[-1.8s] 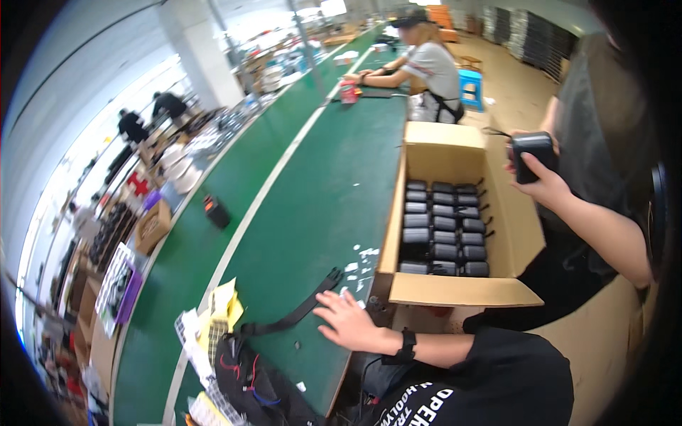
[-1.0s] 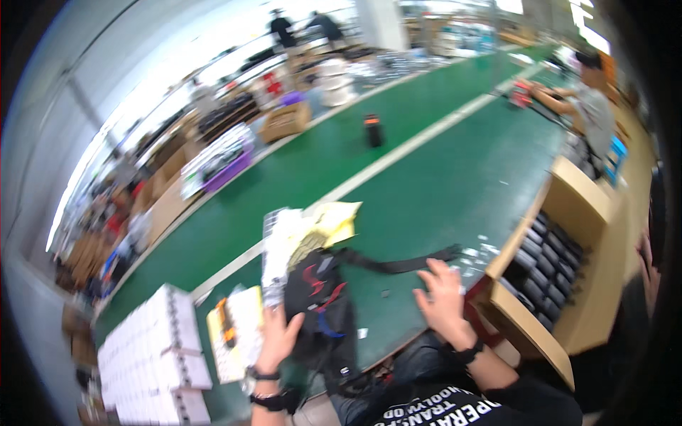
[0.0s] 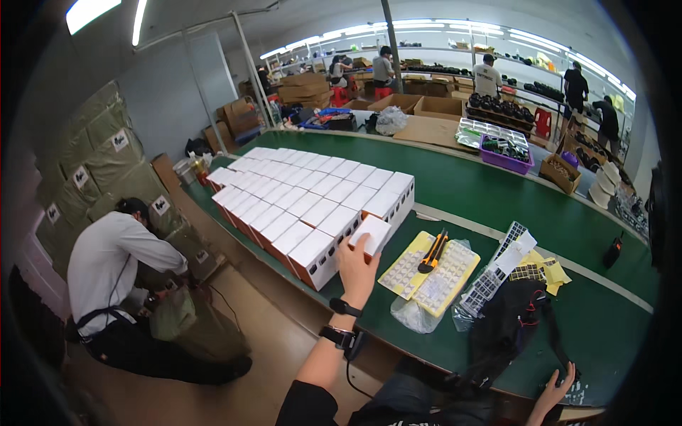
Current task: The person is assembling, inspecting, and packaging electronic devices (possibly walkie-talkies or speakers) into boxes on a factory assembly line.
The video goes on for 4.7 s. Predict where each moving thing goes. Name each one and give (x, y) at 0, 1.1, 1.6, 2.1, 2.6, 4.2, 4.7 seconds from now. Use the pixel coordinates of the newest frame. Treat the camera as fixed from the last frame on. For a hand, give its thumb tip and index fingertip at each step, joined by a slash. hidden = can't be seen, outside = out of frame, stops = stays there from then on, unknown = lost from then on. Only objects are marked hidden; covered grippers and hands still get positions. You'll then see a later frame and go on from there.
left hand: (376, 255)/(363, 235) (479, 378)/(493, 343) (473, 385)/(503, 347) (475, 390)/(507, 352) (507, 381)/(533, 342) (489, 366)/(524, 345) (497, 371)/(531, 327)
right hand: (559, 374)/(570, 365) (481, 408)/(509, 362) (485, 407)/(504, 366) (486, 412)/(508, 369) (498, 388)/(529, 353) (521, 367)/(521, 364) (522, 367)/(524, 366)

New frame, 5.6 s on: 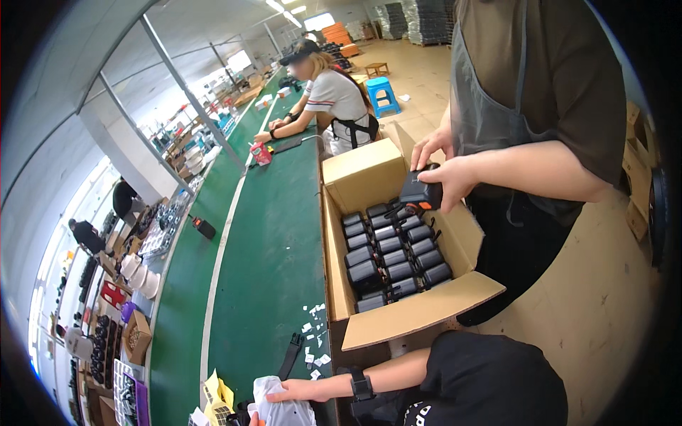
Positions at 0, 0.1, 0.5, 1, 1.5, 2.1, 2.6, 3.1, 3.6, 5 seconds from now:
small white and orange product box: hidden hidden (202, 416) (167, 395) (148, 381) stops
white plastic wrapping bag: (282, 405) (282, 402) (296, 370) (293, 364) (279, 401) (157, 387) (190, 413) (185, 421) (185, 421) (159, 349)
black portable speaker with orange buttons: hidden hidden hidden hidden hidden (284, 390) (283, 397) outside outside outside
small coiled black USB cable: hidden hidden hidden hidden hidden hidden (270, 363) (211, 397) (203, 401) hidden
left hand: outside/(261, 418) outside/(253, 406) outside/(179, 412) (177, 402)/(171, 408) (246, 406)/(239, 394) (120, 406)/(120, 398) (207, 410)/(200, 401) outside unknown
right hand: (264, 391)/(267, 399) (269, 386)/(275, 399) (287, 348)/(279, 359) (290, 342)/(279, 348) (277, 370)/(259, 387) (278, 364)/(268, 383) (276, 366)/(266, 383) (213, 396)/(200, 417) (191, 398)/(196, 408) (183, 355)/(167, 329)

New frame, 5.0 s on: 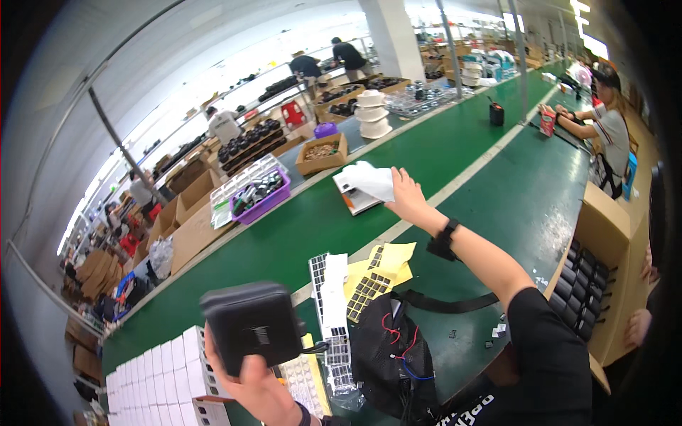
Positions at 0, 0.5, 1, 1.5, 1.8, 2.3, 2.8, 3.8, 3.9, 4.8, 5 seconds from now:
white plastic wrapping bag: (371, 180) (426, 170) stops
black portable speaker with orange buttons: (253, 326) (343, 351) (352, 349) (334, 335) (358, 337) (349, 356) (352, 358) (357, 365) (356, 366) (355, 351) (328, 337)
left hand: (250, 356)/(219, 322) (364, 371)/(302, 348) (373, 371)/(298, 349) (359, 370)/(269, 344) (369, 403)/(275, 332) (399, 380)/(302, 351) (398, 386)/(290, 351) (382, 401)/(336, 366) (381, 402)/(334, 365) (322, 348)/(307, 326) (268, 343)/(286, 315)
right hand: (386, 203)/(396, 171) (373, 376)/(349, 364) (387, 363)/(363, 281) (375, 338)/(328, 292) (364, 280)/(341, 317) (402, 338)/(369, 283) (406, 410)/(371, 375) (396, 387)/(346, 335) (395, 388)/(345, 335) (369, 332)/(336, 311) (390, 357)/(339, 292)

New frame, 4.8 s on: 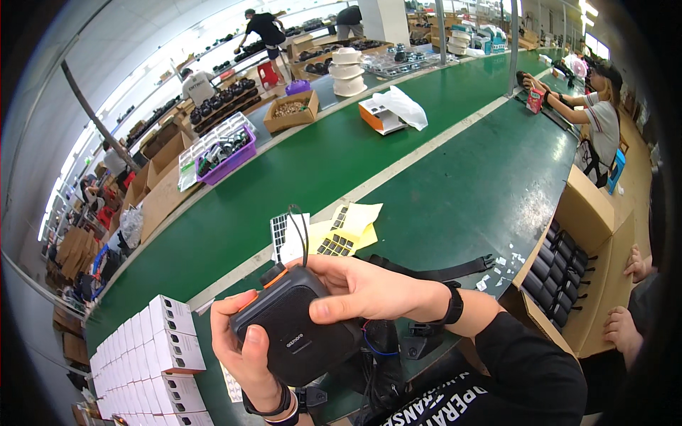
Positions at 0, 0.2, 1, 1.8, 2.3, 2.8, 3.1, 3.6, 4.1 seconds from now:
black portable speaker with orange buttons: (296, 326) (267, 309) (285, 308) (278, 291) (345, 248) (336, 253) (269, 290) (263, 250) hidden
left hand: (257, 323)/(248, 295) (206, 315)/(229, 283) (196, 326)/(236, 280) (221, 341)/(227, 276) (280, 285)/(310, 236) (328, 285)/(298, 249) (257, 336)/(247, 280) (255, 313)/(242, 292) (249, 302)/(221, 281)
right hand: (305, 307)/(278, 279) (326, 340)/(279, 258) (316, 348)/(300, 246) (318, 307)/(300, 221) (393, 288)/(364, 215) unknown

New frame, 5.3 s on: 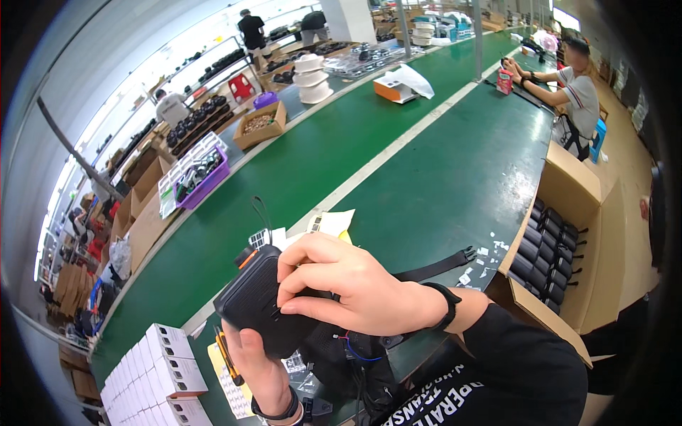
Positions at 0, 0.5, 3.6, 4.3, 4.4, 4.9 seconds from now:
black portable speaker with orange buttons: (266, 301) (273, 302) (334, 153) stops
left hand: (236, 330)/(239, 295) (247, 331)/(242, 292) (336, 376)/(308, 367) (320, 393)/(296, 383) (318, 393)/(294, 383) (312, 389)/(287, 377)
right hand: (291, 309)/(289, 298) (288, 307)/(286, 295) (373, 246)/(341, 220) (337, 287)/(344, 254) (344, 290)/(352, 246) (390, 300)/(399, 264)

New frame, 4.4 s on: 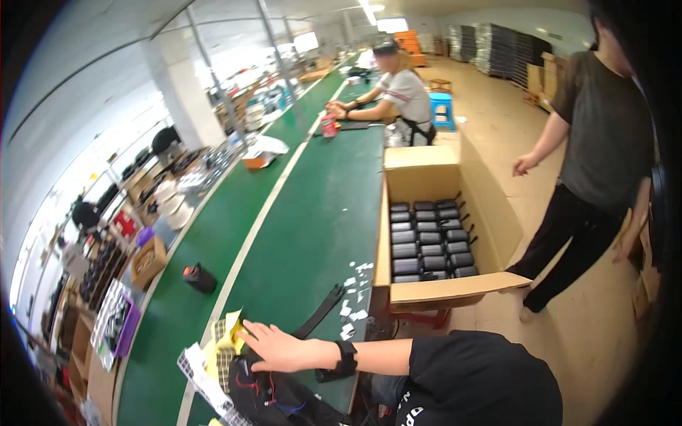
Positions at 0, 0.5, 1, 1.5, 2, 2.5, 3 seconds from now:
right hand: (257, 368)/(243, 333) (301, 359)/(290, 329) (302, 360)/(290, 331) (304, 364)/(291, 337) (304, 356)/(292, 328) stops

